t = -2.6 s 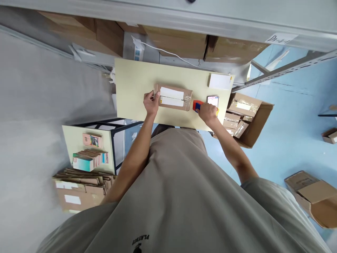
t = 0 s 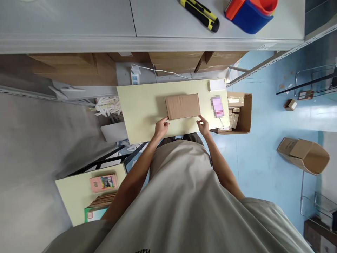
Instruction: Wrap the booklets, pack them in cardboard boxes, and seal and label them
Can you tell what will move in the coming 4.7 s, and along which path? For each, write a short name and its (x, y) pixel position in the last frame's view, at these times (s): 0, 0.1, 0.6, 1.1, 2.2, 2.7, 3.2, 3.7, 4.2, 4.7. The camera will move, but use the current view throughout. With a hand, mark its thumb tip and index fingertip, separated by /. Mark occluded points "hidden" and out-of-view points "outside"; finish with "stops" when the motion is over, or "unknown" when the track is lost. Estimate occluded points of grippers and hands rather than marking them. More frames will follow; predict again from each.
white shipping label: (217, 85) (217, 85) (217, 85) (217, 85) (217, 83) (215, 83) (206, 81) (203, 83) (205, 84) (211, 78)
left hand: (168, 123)/(171, 117) (167, 122)/(169, 117) (177, 108)/(179, 100) (206, 92)/(207, 87) (213, 84)/(211, 85) unknown
right hand: (198, 120)/(196, 115) (198, 121)/(197, 116) (214, 104)/(211, 106) (222, 87)/(221, 88) (219, 88)/(218, 88) (222, 85)/(220, 84) (213, 77)/(211, 86) (204, 78)/(208, 86) (204, 78)/(209, 85) unknown

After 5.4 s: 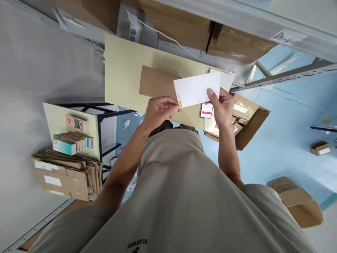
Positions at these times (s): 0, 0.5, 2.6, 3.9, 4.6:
white shipping label: (197, 89) (188, 89) (109, 85) (149, 91) (161, 89)
left hand: (180, 107)/(178, 106) (175, 108)/(170, 111) (81, 44)/(82, 43) (129, 86)/(131, 91) (151, 82)/(149, 87)
right hand: (208, 89)/(204, 97) (199, 89)/(197, 95) (108, 88)/(122, 96) (161, 94)/(165, 101) (170, 89)/(173, 98)

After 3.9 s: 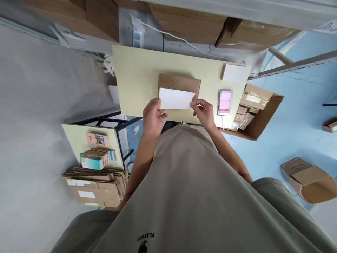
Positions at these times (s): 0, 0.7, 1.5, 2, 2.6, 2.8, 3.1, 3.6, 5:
white shipping label: (176, 99) (180, 93) (180, 92) (179, 92) (177, 92) (180, 90) (179, 92) stops
left hand: (160, 98)/(159, 102) (170, 88)/(167, 93) (169, 90)/(168, 93) (169, 89)/(168, 92) (169, 90)/(169, 93) (169, 90)/(168, 93) (169, 93)/(166, 90) (167, 98)/(167, 90) (165, 98)/(164, 91)
right hand: (189, 101)/(190, 106) (190, 92)/(193, 100) (190, 97)/(190, 98) (182, 89)/(182, 91) (175, 88)/(175, 89) (173, 96)/(175, 96) (171, 82)/(173, 86) (169, 83)/(173, 91) (186, 102)/(185, 99)

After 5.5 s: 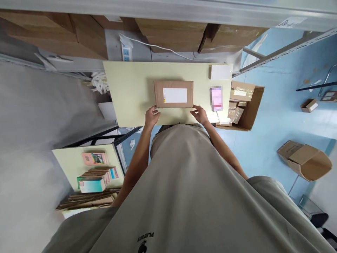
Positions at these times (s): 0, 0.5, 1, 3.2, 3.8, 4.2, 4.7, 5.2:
small taped cardboard box: (174, 94) (182, 106) (181, 113) (256, 99) (256, 99) (256, 99) hidden hidden
white shipping label: (175, 96) (179, 99) (185, 103) hidden hidden hidden hidden hidden
left hand: (160, 113)/(159, 107) (165, 105)/(165, 109) (171, 113)/(169, 118) unknown
right hand: (191, 112)/(190, 107) (198, 99)/(200, 107) (200, 110)/(196, 111) (283, 100)/(277, 98) (267, 133)/(258, 134) (228, 159)/(226, 154) (157, 181)/(166, 170) (65, 199)/(90, 181)

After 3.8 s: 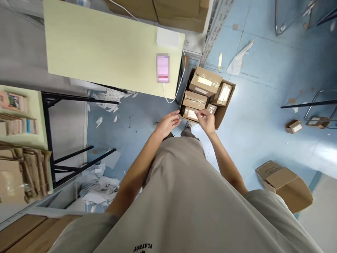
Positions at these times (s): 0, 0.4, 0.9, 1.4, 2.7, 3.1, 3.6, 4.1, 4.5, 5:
flattened carton with several white labels: (11, 181) (11, 181) (11, 181) (11, 181) outside outside outside outside outside hidden
left hand: (178, 116)/(178, 112) (104, 116)/(108, 109) outside/(4, 116) outside outside outside outside unknown
right hand: (195, 109)/(195, 116) (104, 109)/(126, 115) outside/(21, 105) outside outside/(9, 154) (10, 155)/(13, 150) (7, 174)/(9, 171) outside outside outside

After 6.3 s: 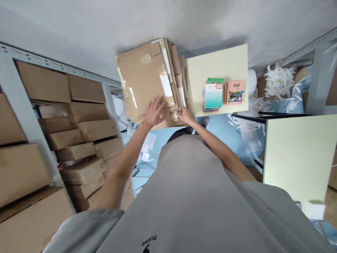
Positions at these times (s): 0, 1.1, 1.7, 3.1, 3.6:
flattened carton with white edge label: (144, 79) (135, 76) (132, 56) hidden (141, 83)
bunch of flattened cartons: (167, 88) (145, 93) (127, 69) hidden (158, 100)
large flattened carton with narrow label: (181, 90) (181, 90) (181, 90) (175, 108) (164, 114)
left hand: (164, 116)/(165, 102) (134, 100)/(141, 87) (113, 83)/(115, 67) unknown
right hand: (176, 113)/(177, 112) (166, 113)/(168, 113) (157, 114)/(161, 111) (166, 109)/(169, 108) (180, 107)/(180, 108)

